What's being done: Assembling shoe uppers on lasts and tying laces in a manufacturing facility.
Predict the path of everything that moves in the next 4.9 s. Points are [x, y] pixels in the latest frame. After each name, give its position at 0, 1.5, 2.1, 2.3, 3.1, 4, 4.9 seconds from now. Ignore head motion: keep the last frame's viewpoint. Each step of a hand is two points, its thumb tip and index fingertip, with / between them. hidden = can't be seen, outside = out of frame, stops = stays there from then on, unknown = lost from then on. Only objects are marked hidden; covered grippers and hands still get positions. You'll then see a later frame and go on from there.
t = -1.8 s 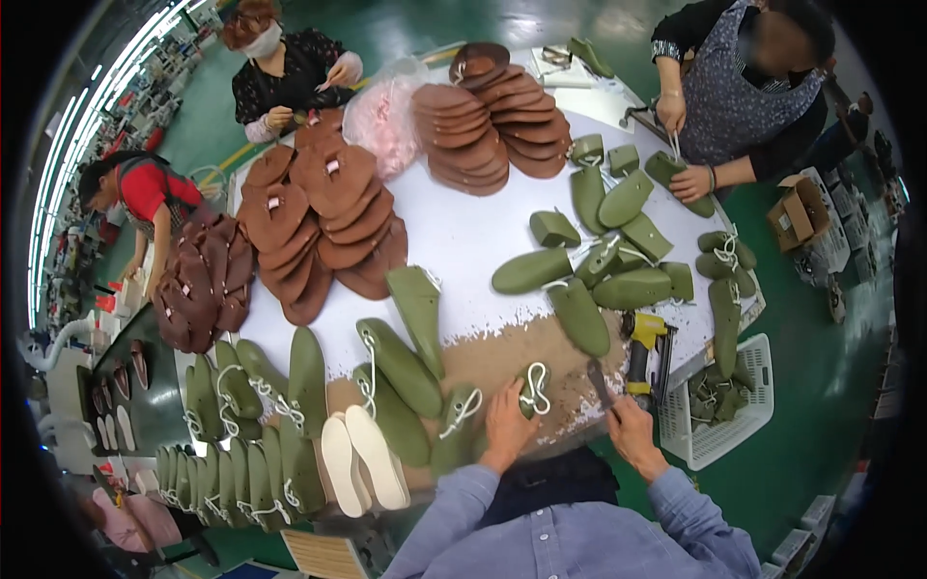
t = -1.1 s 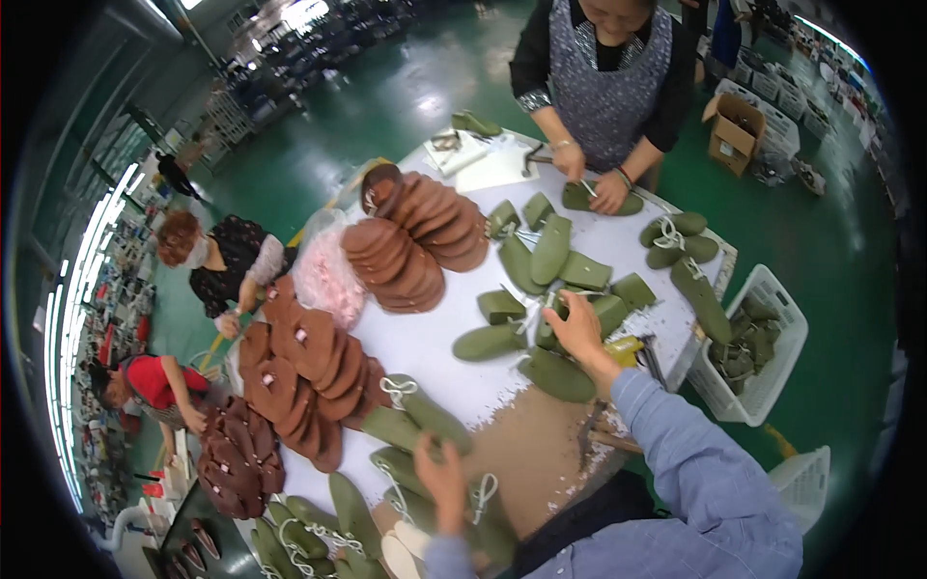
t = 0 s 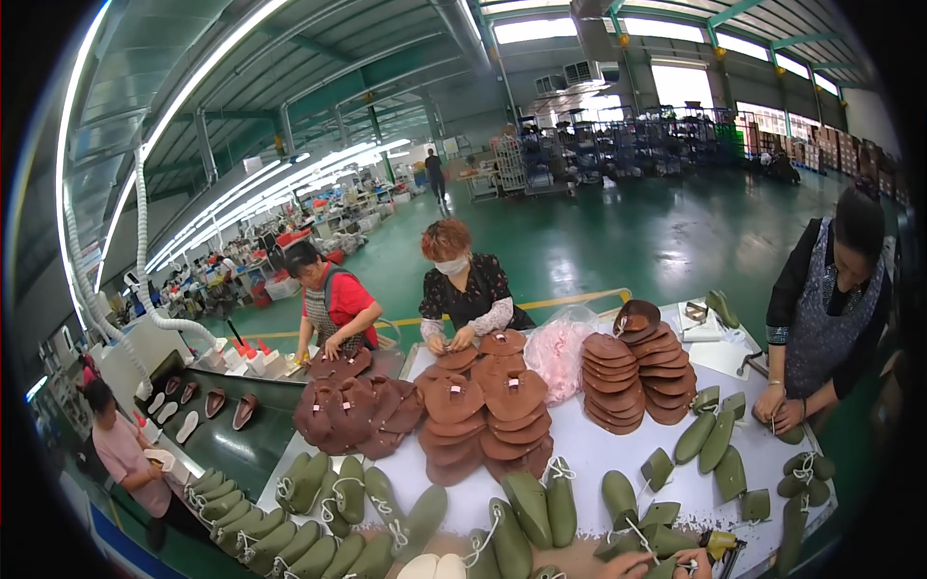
green shoe last with white cord: [663, 544] outside hidden hidden hidden hidden hidden
left hand: [640, 570]/[648, 555] [630, 560]/[653, 565] [613, 520]/[628, 507] [604, 513]/[626, 500] [674, 536]/[696, 527] [610, 461]/[604, 475] [609, 562]/[623, 532]
right hand: [680, 573]/[679, 564] outside [658, 565]/[659, 561] [656, 566]/[656, 563] [663, 551]/[665, 544] [684, 551]/[684, 545] [655, 553]/[653, 545]

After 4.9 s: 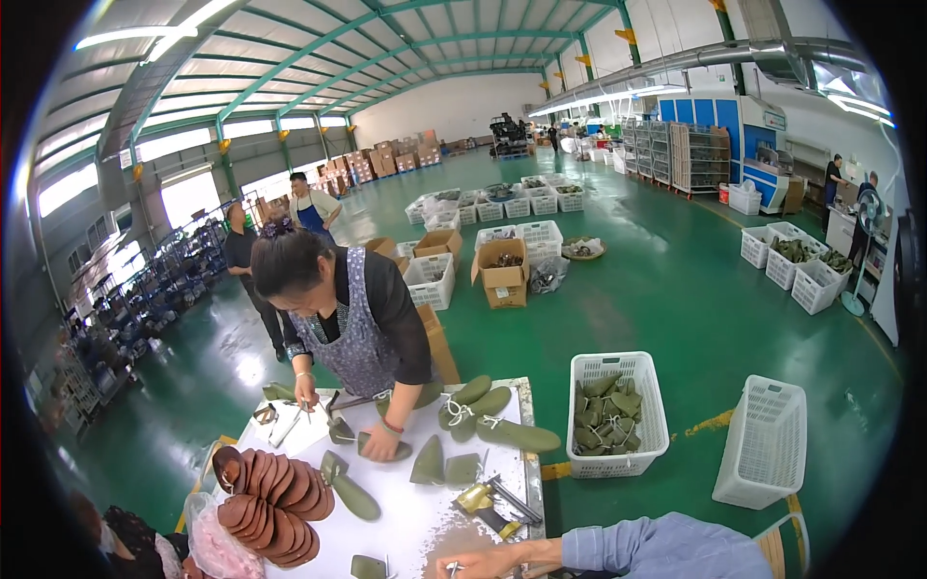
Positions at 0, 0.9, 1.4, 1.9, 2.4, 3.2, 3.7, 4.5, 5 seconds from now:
left hand: outside outside outside/[371, 576] outside outside outside outside outside outside
right hand: outside outside outside outside outside outside outside [498, 575]/[491, 572] [490, 573]/[493, 575]

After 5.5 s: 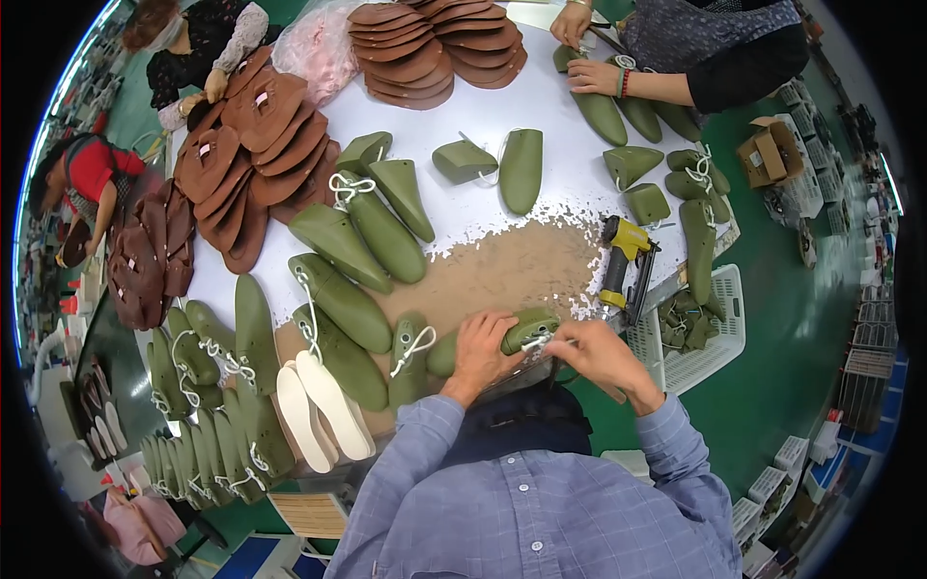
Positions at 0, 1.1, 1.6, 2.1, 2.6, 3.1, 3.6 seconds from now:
wooden-handled hammer: hidden [579, 365] [579, 314] [587, 302] [570, 251] [593, 213] [593, 213]
green shoe last with white cord: [511, 337] [513, 318] [509, 314] [503, 309] [459, 283] [443, 291] hidden
left hand: [522, 349]/[514, 320] [518, 338]/[506, 310] [513, 335]/[498, 309] [508, 329]/[487, 305] [472, 302]/[443, 286] [458, 301]/[426, 284] [514, 307]/[499, 282]
right hand: [549, 350]/[562, 351] [586, 381]/[591, 362] [583, 352]/[584, 322] [581, 337]/[583, 310] [577, 284]/[574, 262] [467, 219]/[477, 207] [526, 294]/[528, 292]

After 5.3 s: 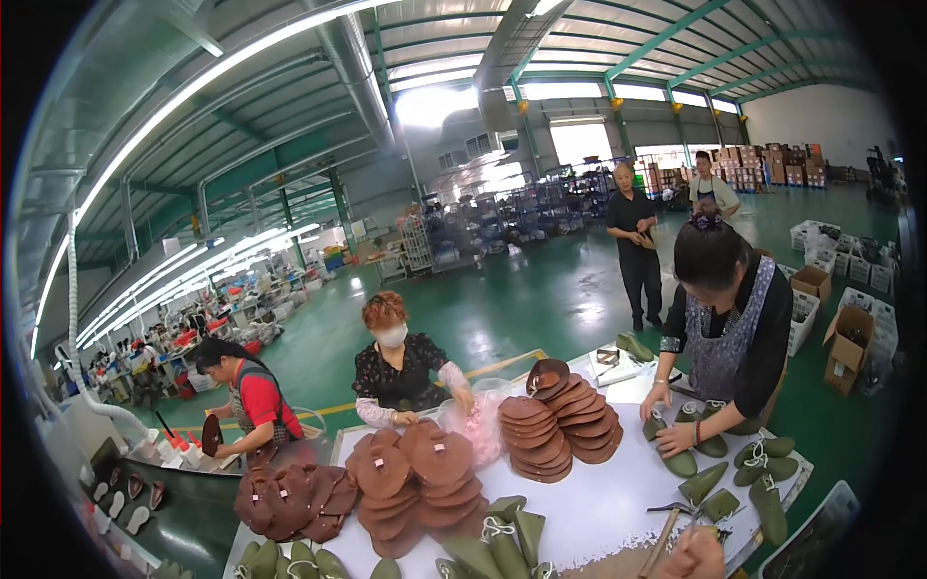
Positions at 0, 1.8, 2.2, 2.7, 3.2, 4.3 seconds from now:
wooden-handled hammer: [660, 538] [660, 538] [674, 525] [697, 506] [654, 563] [655, 568]
green shoe last with white cord: hidden outside outside outside outside [563, 536]
right hand: [693, 536]/[687, 552] [660, 543]/[670, 541] [661, 549]/[681, 526] [709, 554]/[711, 535] outside/[669, 578] [711, 523]/[738, 485]

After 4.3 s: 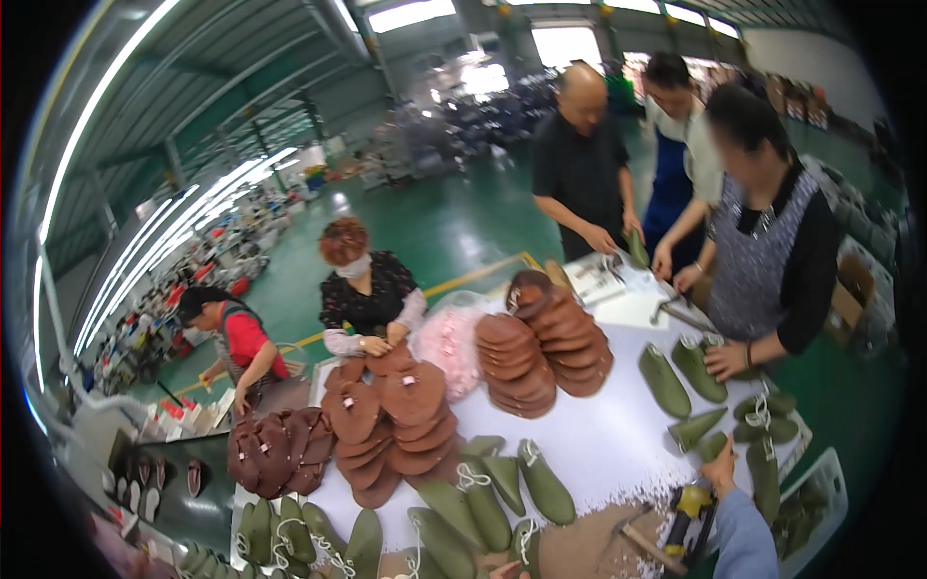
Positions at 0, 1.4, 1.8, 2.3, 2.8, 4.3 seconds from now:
green shoe last with white cord: [695, 428] hidden [589, 565] [591, 558] stops
left hand: [522, 574]/[511, 565] [596, 569]/[598, 544] [603, 576]/[580, 563] stops
right hand: [705, 469]/[735, 432] [658, 525]/[649, 542] [640, 548]/[634, 550] [610, 548]/[611, 548] [610, 537]/[613, 542] [617, 559]/[614, 558]

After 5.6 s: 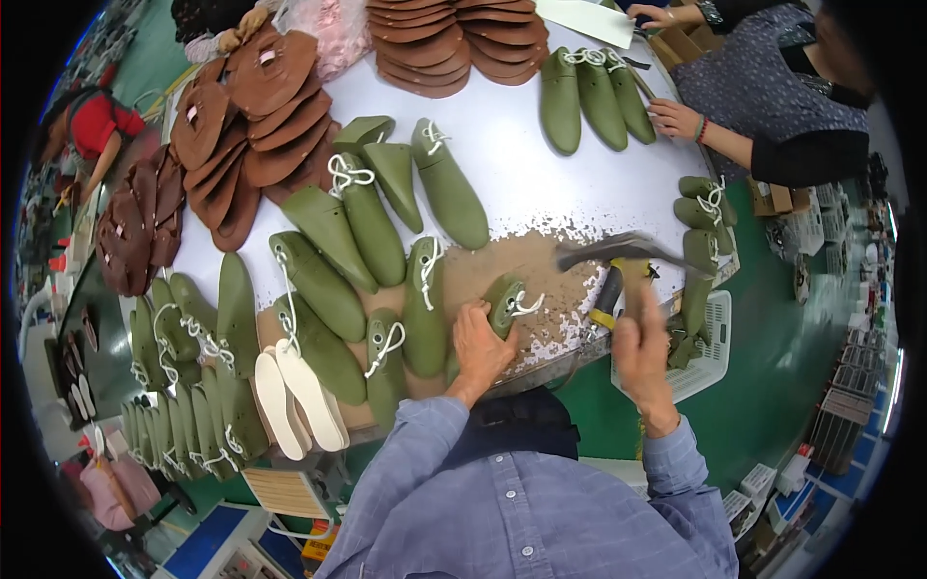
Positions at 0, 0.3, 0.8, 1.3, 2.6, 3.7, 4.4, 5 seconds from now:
wooden-handled hammer: [634, 279] [639, 277] [563, 289] [535, 315] [530, 292] stops
yellow and black staple gun: [614, 292] [614, 292] [614, 292] [614, 292] [622, 285] [524, 315] [486, 365] [498, 374]
green shoe last with white cord: [501, 308] [501, 303] [498, 305] [486, 309] [483, 271] [471, 294] stops
left hand: [511, 327]/[486, 308] [512, 323]/[485, 303] [508, 326]/[481, 306] [494, 330]/[467, 310] [470, 268]/[455, 238] [482, 345]/[490, 321] [428, 395]/[445, 372] [471, 397]/[457, 378]
right hand: [620, 321]/[632, 280] [625, 324]/[639, 285] [576, 330]/[581, 291] [547, 355]/[542, 321] [595, 324]/[619, 317] [500, 406]/[501, 379] [628, 467]/[624, 466] [602, 458]/[598, 460]

